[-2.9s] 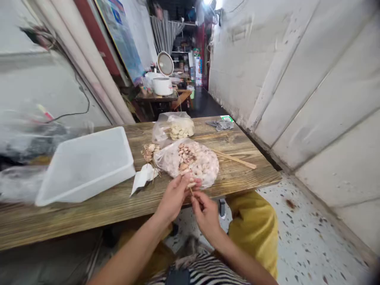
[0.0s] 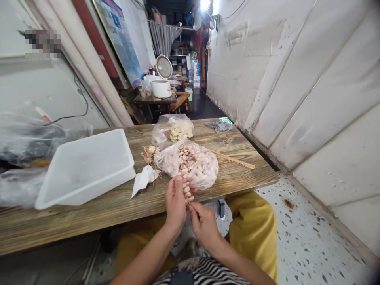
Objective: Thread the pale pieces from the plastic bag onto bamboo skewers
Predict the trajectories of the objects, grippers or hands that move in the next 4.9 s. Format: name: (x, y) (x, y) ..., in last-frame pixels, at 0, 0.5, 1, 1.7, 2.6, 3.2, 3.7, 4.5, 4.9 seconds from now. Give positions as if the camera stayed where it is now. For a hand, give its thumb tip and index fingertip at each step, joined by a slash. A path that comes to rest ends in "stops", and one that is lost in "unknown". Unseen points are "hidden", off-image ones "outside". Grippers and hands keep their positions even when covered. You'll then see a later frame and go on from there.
bamboo skewer loaded with pale pieces: (189, 198) (190, 200) (194, 194) (211, 186) (209, 187) (208, 186) (209, 186) (210, 187) (205, 185)
small pale piece: hidden hidden hidden hidden hidden hidden hidden (185, 151) (188, 159)
left hand: (182, 178)/(185, 176) (183, 180)/(188, 183) (181, 176)/(184, 174) (186, 166)/(189, 167) (184, 154)/(185, 152) (187, 153)/(184, 153) (190, 154)/(190, 154) (188, 151)/(188, 151) (191, 159)/(187, 158)
right hand: (191, 208)/(183, 215) (192, 211)/(185, 220) (198, 204)/(191, 208) (212, 195)/(205, 198) (210, 195)/(203, 198) (209, 196)/(203, 200) (211, 197)/(204, 200) (211, 197)/(205, 202) (207, 194)/(200, 198)

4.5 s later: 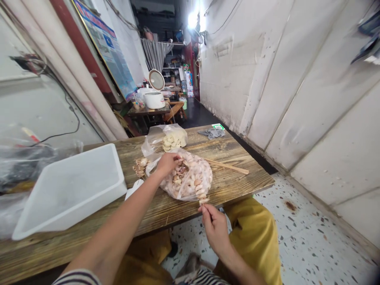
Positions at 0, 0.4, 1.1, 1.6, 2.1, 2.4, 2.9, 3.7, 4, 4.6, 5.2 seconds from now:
bamboo skewer loaded with pale pieces: (202, 197) (198, 195) (196, 190) (193, 193) (190, 204) (189, 203) (190, 204) (189, 203) (189, 203) (190, 203) (185, 203)
small pale piece: (178, 161) (179, 169) (182, 181) (184, 177) (177, 178) (177, 179) (176, 179) (177, 183) (178, 181) (180, 182) (177, 185)
left hand: (180, 160)/(181, 160) (181, 170)/(178, 169) (182, 185)/(179, 178) (183, 181)/(186, 172) (178, 182)/(180, 170) (178, 184)/(179, 173) (177, 183)/(175, 177) (175, 181)/(171, 180) (175, 180)/(170, 180) (176, 185)/(175, 182) (173, 185)/(174, 182)
right hand: (203, 208)/(198, 214) (199, 205)/(193, 210) (196, 200)/(192, 210) (194, 203)/(187, 206) (191, 213)/(185, 219) (190, 213)/(185, 220) (191, 212)/(186, 220) (190, 212)/(185, 220) (189, 212)/(185, 220) (191, 213)/(186, 220) (185, 212)/(181, 219)

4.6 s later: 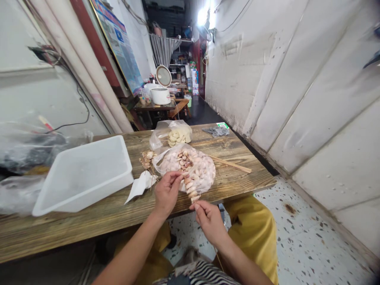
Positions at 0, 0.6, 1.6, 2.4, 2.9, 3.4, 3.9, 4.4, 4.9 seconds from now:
bamboo skewer loaded with pale pieces: (194, 196) (189, 195) hidden (152, 163) stops
thin bamboo skewer: hidden hidden hidden hidden hidden (231, 163) (225, 204) (205, 222) (197, 216)
small pale piece: hidden hidden hidden hidden hidden hidden hidden (176, 161) (178, 175)
left hand: (182, 177)/(181, 174) (179, 177)/(180, 175) (133, 196)/(133, 188) (133, 197)/(134, 190) (134, 197)/(136, 191) (148, 190)/(150, 183) (180, 158)/(180, 161) (179, 163)/(181, 162) (177, 175)/(178, 174)

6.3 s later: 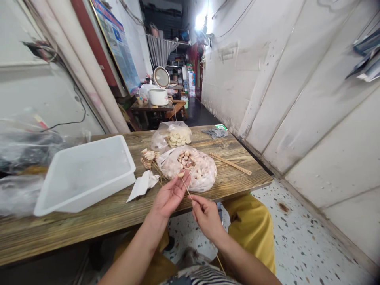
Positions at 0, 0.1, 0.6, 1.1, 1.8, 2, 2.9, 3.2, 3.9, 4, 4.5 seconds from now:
thin bamboo skewer: (199, 215) (199, 214) (198, 217) (197, 219) (194, 222) (196, 221) (213, 215) (211, 217) (204, 219) stops
small pale piece: (181, 174) (181, 174) (182, 175) (181, 176) (178, 184) (189, 189) (205, 189) (201, 192) (194, 193) stops
small pale piece: hidden hidden hidden hidden hidden hidden hidden (184, 157) (184, 171) stops
left hand: (178, 178)/(181, 170) (178, 178)/(181, 169) (179, 179)/(181, 170) (175, 175)/(184, 175) (179, 181)/(184, 181) (188, 186)/(193, 186) (187, 162)/(188, 163) (186, 159)/(187, 156) (182, 173)/(185, 166) (182, 173)/(185, 167) (183, 176)/(186, 170)
right hand: (191, 201)/(184, 198) (190, 201)/(184, 198) (189, 200)/(183, 201) (189, 201)/(183, 203) (187, 207)/(178, 210) (190, 200)/(183, 204) (204, 190)/(200, 194) (202, 192)/(197, 196) (193, 197)/(187, 201) stops

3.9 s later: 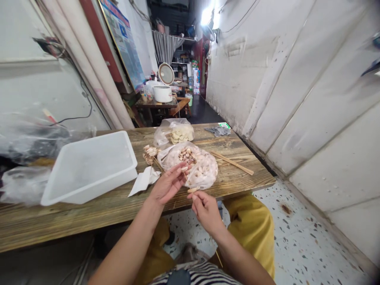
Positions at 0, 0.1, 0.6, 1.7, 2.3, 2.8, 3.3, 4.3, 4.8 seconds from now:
thin bamboo skewer: (202, 217) (202, 217) (205, 216) (206, 218) (206, 217) (202, 218) (201, 219) (215, 213) (215, 212)
small pale piece: (193, 191) (193, 191) (195, 191) (195, 193) (195, 191) (192, 194) (192, 197) (207, 185) (207, 186)
small pale piece: (185, 168) (184, 169) (186, 168) (185, 172) (189, 177) (191, 192) (191, 195) (207, 183) (207, 184)
left hand: (182, 170)/(185, 163) (182, 170)/(186, 164) (183, 173)/(186, 167) (182, 173)/(184, 168) (185, 176)/(188, 173) (183, 172)/(189, 169) (184, 173)/(189, 171) (186, 159)/(186, 161) (189, 159)/(189, 156)
right hand: (193, 194)/(186, 199) (193, 194)/(186, 199) (194, 195)/(188, 200) (195, 197)/(189, 202) (195, 195)/(189, 199) (192, 198)/(186, 203) (191, 203)/(183, 208) (208, 189)/(202, 192) (207, 189)/(201, 194)

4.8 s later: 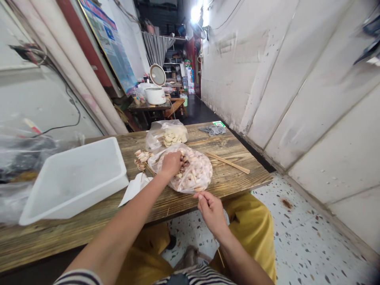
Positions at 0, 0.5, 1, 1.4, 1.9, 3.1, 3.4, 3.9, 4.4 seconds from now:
thin bamboo skewer: (209, 219) (209, 219) (198, 224) stops
small pale piece: (199, 191) (200, 190) (187, 197) stops
small pale piece: (199, 188) (199, 187) (185, 193) (185, 194) stops
small pale piece: hidden (183, 156) (177, 174) (177, 174) (174, 175) stops
left hand: (182, 162)/(182, 159) (184, 157)/(187, 157) (174, 176)/(177, 171) (172, 175)/(176, 170) (173, 174)/(174, 170) (171, 174)/(176, 171) stops
right hand: (199, 194)/(194, 200) (200, 194)/(194, 199) (186, 202)/(181, 207) (185, 203)/(180, 208) stops

